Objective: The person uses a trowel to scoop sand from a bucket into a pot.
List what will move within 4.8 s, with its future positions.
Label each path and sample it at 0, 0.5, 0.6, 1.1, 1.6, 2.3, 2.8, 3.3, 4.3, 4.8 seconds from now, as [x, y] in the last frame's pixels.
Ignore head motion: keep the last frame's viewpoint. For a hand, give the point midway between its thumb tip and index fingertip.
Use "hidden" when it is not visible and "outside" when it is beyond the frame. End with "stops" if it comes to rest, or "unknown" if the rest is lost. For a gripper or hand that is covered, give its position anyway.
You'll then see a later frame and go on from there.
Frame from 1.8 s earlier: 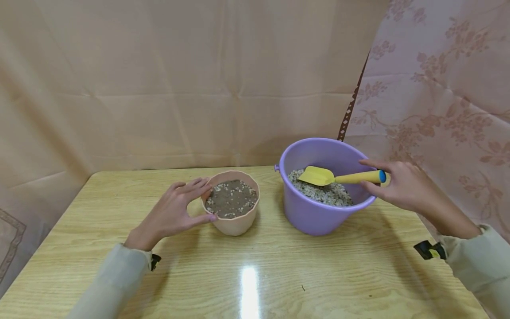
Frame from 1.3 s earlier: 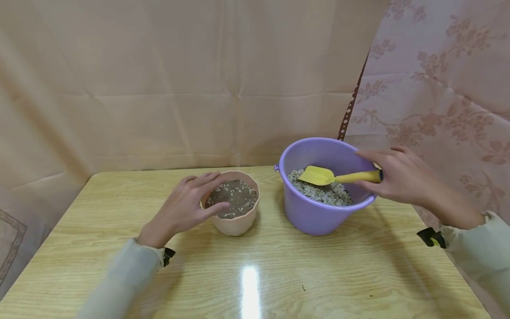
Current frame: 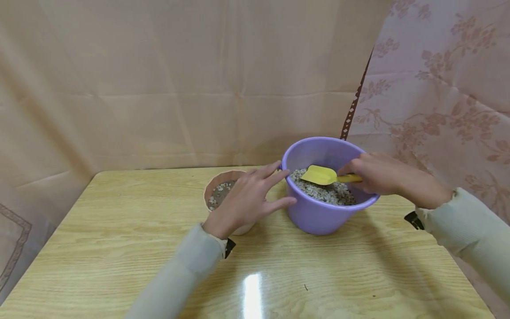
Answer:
yellow toy trowel: [337, 179] [337, 179] [337, 179] [338, 177] [345, 173] [361, 181] [358, 185] [349, 186] [347, 186] [344, 185]
right hand: [345, 186] [345, 184] [345, 184] [347, 182] [355, 177] [373, 180] [369, 185] [360, 186] [355, 188] [351, 189]

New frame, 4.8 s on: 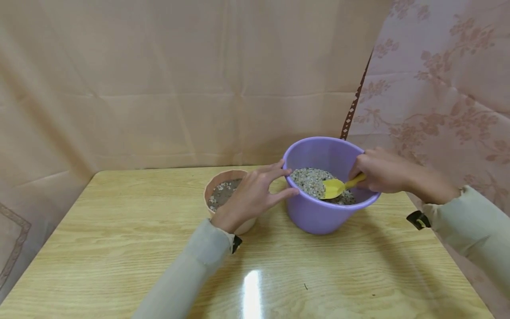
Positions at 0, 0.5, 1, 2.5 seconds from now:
yellow toy trowel: [345, 185] [344, 185] [336, 184] [330, 181]
right hand: [352, 188] [350, 188] [342, 187] [336, 183]

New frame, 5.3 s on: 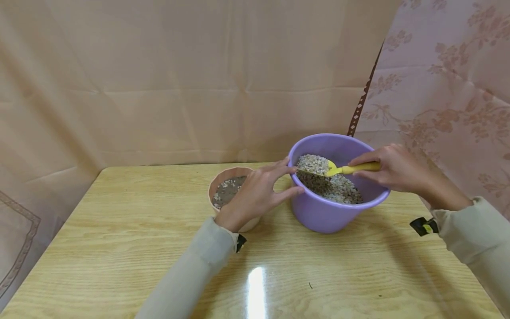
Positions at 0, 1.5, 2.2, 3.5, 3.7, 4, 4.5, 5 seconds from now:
yellow toy trowel: [337, 170] [344, 163] [347, 160] [326, 161] [321, 163] [310, 165] [296, 167] [283, 171]
left hand: [301, 179] [300, 180] [277, 185] [232, 198] [230, 199] [226, 201] [222, 204] [220, 204]
right hand: [352, 173] [363, 167] [367, 163] [346, 164] [338, 165] [327, 167] [310, 169] [296, 173]

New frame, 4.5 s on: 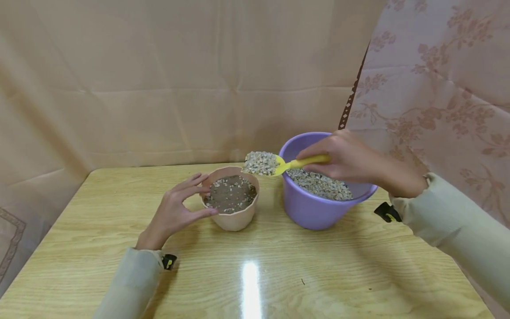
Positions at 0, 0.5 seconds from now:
yellow toy trowel: [286, 166] [273, 169]
right hand: [300, 167] [287, 171]

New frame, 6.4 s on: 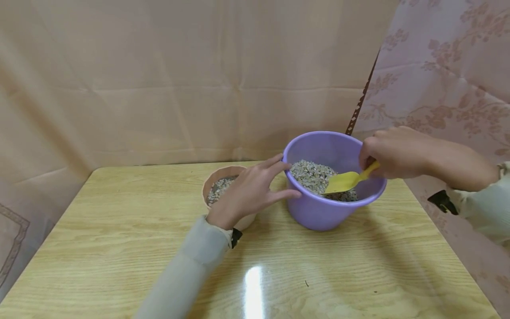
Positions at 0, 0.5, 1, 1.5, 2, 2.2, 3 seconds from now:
yellow toy trowel: [358, 177] [363, 174] [357, 178] [352, 179] [349, 180] [349, 180] [343, 179]
right hand: [368, 178] [370, 175] [364, 177] [361, 178] [359, 176] [358, 181] [350, 182]

